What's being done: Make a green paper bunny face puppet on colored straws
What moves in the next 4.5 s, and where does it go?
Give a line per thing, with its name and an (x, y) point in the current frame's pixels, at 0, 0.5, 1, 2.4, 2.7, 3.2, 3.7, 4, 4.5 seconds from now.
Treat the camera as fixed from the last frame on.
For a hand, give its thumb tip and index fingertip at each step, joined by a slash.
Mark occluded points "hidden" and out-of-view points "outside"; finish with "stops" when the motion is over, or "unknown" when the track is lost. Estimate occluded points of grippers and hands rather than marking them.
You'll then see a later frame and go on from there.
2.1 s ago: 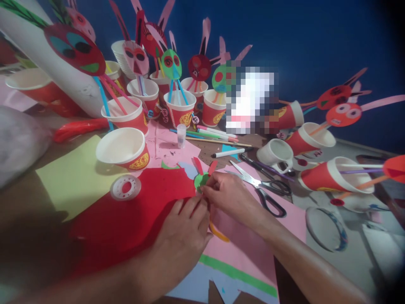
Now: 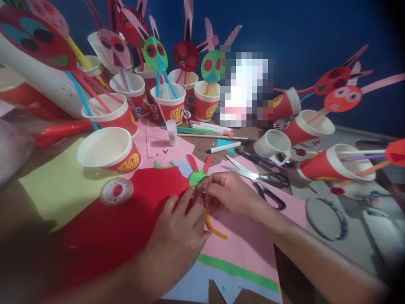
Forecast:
left hand: (209, 227)/(208, 207) (211, 228)/(206, 208) (212, 226)/(207, 203) (211, 229)/(207, 216) (211, 228)/(208, 211) (210, 228)/(208, 205) stops
right hand: (206, 190)/(203, 197) (206, 189)/(200, 197) (207, 185)/(216, 196) (217, 187)/(209, 192) (216, 187)/(212, 192) (225, 192)/(216, 192) (219, 194)/(210, 194) (212, 195)/(201, 188) (216, 192)/(203, 184)

